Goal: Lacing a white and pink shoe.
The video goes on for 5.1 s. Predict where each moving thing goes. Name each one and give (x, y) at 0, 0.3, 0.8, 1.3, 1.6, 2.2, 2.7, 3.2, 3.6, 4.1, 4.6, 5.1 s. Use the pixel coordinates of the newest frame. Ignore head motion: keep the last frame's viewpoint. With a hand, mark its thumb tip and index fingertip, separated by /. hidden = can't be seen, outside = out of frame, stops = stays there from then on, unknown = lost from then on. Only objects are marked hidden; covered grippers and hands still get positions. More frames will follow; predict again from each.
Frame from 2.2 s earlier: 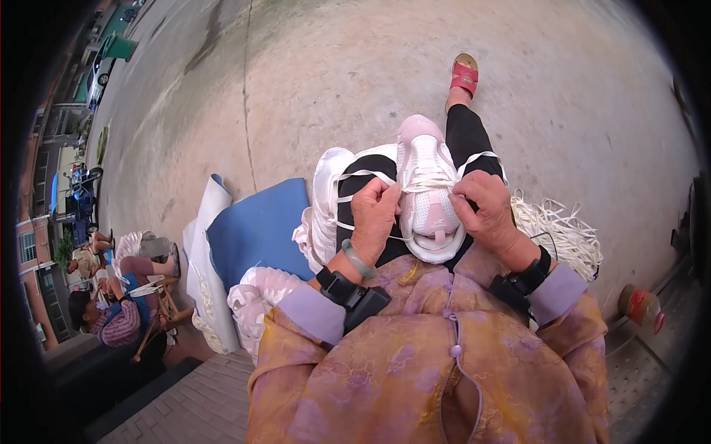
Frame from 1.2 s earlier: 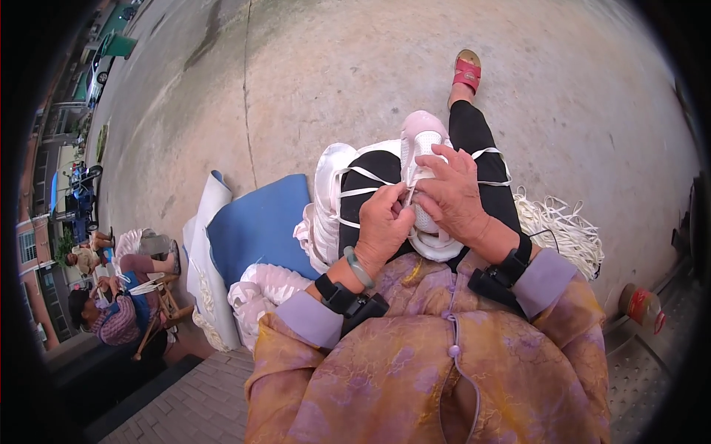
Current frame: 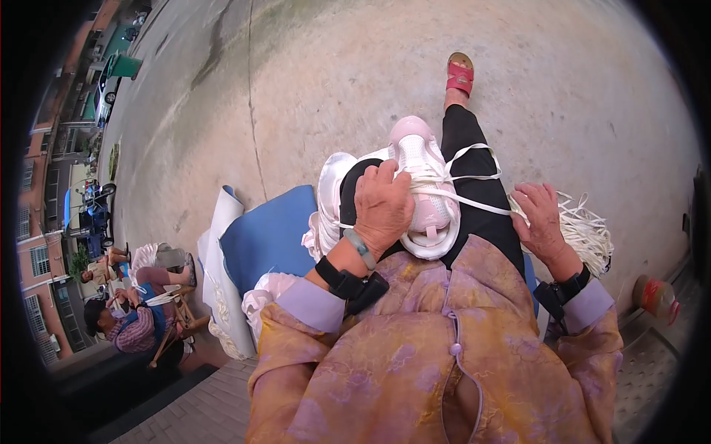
white and pink sneaker: (423, 188) (424, 185) (417, 185) (418, 187) (418, 187) (424, 188) (427, 182) (432, 179) (437, 184) (426, 191) (418, 192) (419, 188)
left hand: (404, 190)/(405, 180) (402, 192)/(400, 184) (384, 175)/(391, 160) (396, 178)/(405, 175) (395, 186)/(402, 174) (412, 189)/(416, 181) (429, 195)/(429, 191) (433, 192)/(432, 186) (428, 197)/(428, 194) (271, 257)/(269, 257) (389, 202)/(391, 187) (400, 199)/(397, 183)
right hand: (519, 215)/(517, 195) (472, 214)/(464, 193) (466, 212)/(464, 204) (542, 248)/(541, 243) (533, 248)/(532, 244) (484, 230)/(490, 211) (440, 213)/(445, 178) (444, 208)/(442, 188) (447, 209)/(450, 168) (445, 213)/(457, 165) (452, 177)/(450, 165) (438, 174)/(443, 191)

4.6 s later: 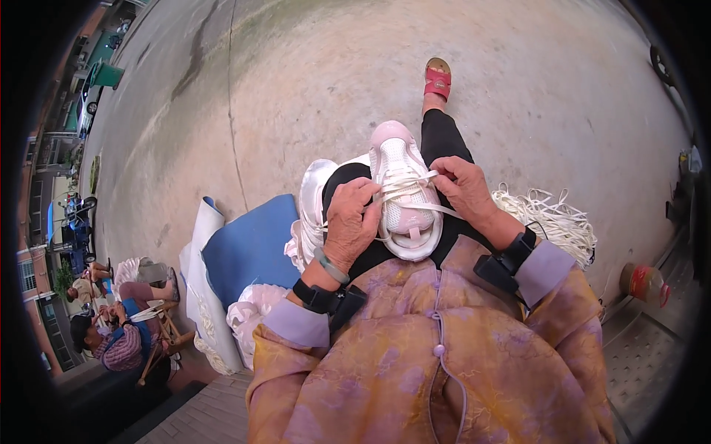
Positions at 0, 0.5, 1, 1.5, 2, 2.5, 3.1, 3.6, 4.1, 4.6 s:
white shoelace: (403, 185) (402, 186) (403, 188) (403, 189) (394, 208) (414, 180) (428, 184) (421, 183) (409, 180) (396, 188)
left hand: (374, 204)/(376, 189) (384, 201)/(381, 186) (389, 207)/(386, 187) (335, 222)/(333, 196) (358, 257)/(365, 225) (368, 201)/(374, 186) (424, 212)/(425, 205) (465, 233)/(458, 234) (339, 154)/(348, 139) (146, 196)/(150, 195)
right hand: (435, 178)/(433, 166) (421, 174)/(427, 191) (423, 182)/(433, 189) (420, 179)/(428, 179) (407, 185)/(408, 182) (530, 120)/(507, 120) (629, 107)/(616, 91) (523, 147)/(512, 145) (476, 176)/(472, 181) (437, 201)/(434, 194)

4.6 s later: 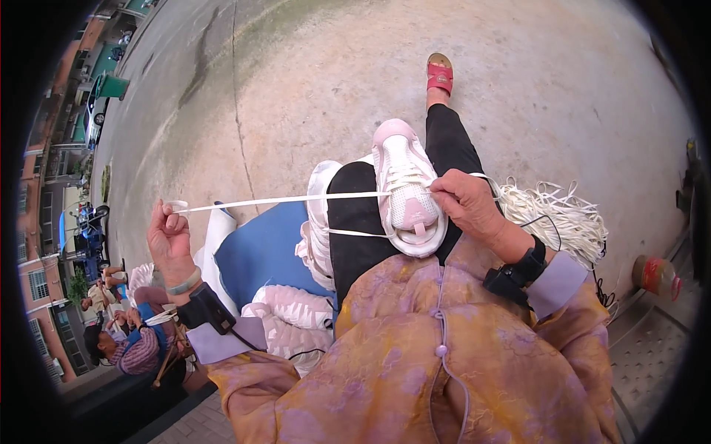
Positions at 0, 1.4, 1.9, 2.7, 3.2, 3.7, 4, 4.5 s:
left hand: (157, 204)/(160, 202) (208, 216)/(211, 208) (370, 193)/(370, 196) (401, 203)/(399, 193) (404, 203)/(402, 197) (397, 204)/(395, 198) (398, 205)/(398, 196) (389, 200)/(387, 194)
right hand: (439, 198)/(436, 192) (428, 200)/(428, 193) (416, 203)/(417, 192) (421, 198)/(421, 194) (421, 203)/(420, 198) (418, 203)/(417, 198) (416, 203)/(416, 198) (423, 215)/(422, 193)

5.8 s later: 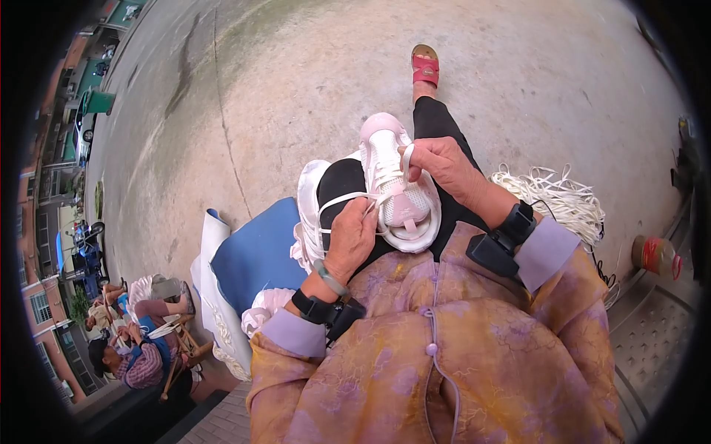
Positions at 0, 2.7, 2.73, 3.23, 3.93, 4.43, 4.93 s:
left hand: (373, 209)/(371, 209) (383, 208)/(383, 204) (382, 208)/(382, 204) (380, 200)/(382, 197) (384, 199)/(382, 195) (392, 197)/(391, 194) (390, 198)/(391, 192)
right hand: (407, 152)/(406, 168) (424, 199)/(413, 190) (424, 199)/(413, 190) (422, 197)/(414, 187) stops

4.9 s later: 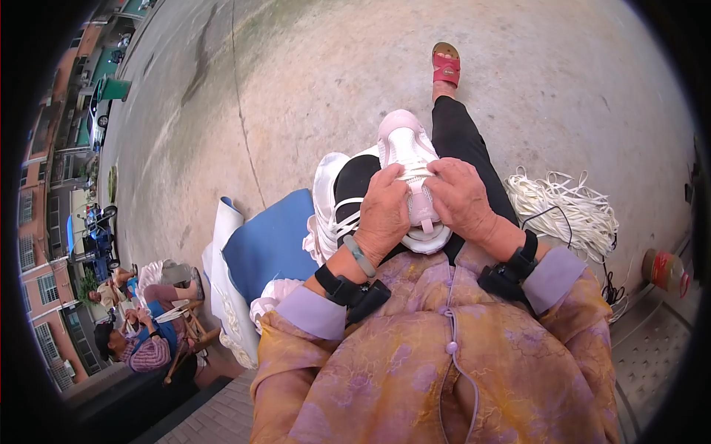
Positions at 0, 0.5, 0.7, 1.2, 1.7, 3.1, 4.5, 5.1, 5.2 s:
left hand: (408, 197)/(409, 190) (409, 192)/(408, 186) (404, 197)/(406, 186) (359, 187)/(350, 183) (380, 178)/(376, 171) (378, 198)/(375, 204) (322, 218)/(329, 232) (382, 178)/(384, 187) (382, 182)/(384, 190)
right hand: (437, 196)/(432, 183) (430, 192)/(429, 184) (431, 187)/(430, 178) (502, 165)/(501, 152) (512, 172)/(502, 164) (484, 183)/(482, 181) (524, 180)/(524, 196) (449, 168)/(446, 172) (451, 169)/(450, 172)

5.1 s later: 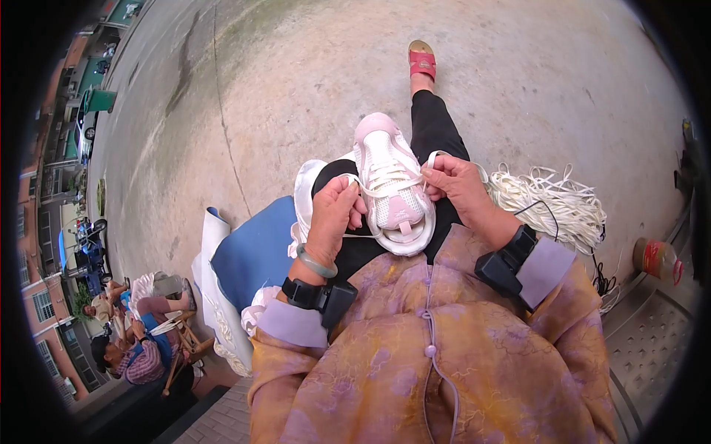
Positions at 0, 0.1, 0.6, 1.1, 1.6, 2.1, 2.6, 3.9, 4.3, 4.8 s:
left hand: (357, 184)/(360, 192) (357, 188)/(360, 196) (354, 196)/(357, 204) (364, 201)/(365, 207) (366, 193)/(367, 201) (376, 192)/(371, 200) (381, 216)/(371, 194) (362, 207)/(357, 195) (358, 189)/(363, 189) (362, 205)/(359, 207)
right hand: (424, 170)/(422, 174) (426, 171)/(426, 174) (425, 179)/(427, 176) (427, 186)/(441, 187) (400, 206)/(390, 194) (392, 204)/(390, 199) (387, 202)/(389, 198) (523, 214)/(526, 213) (470, 206)/(463, 190) (442, 214)/(437, 204)

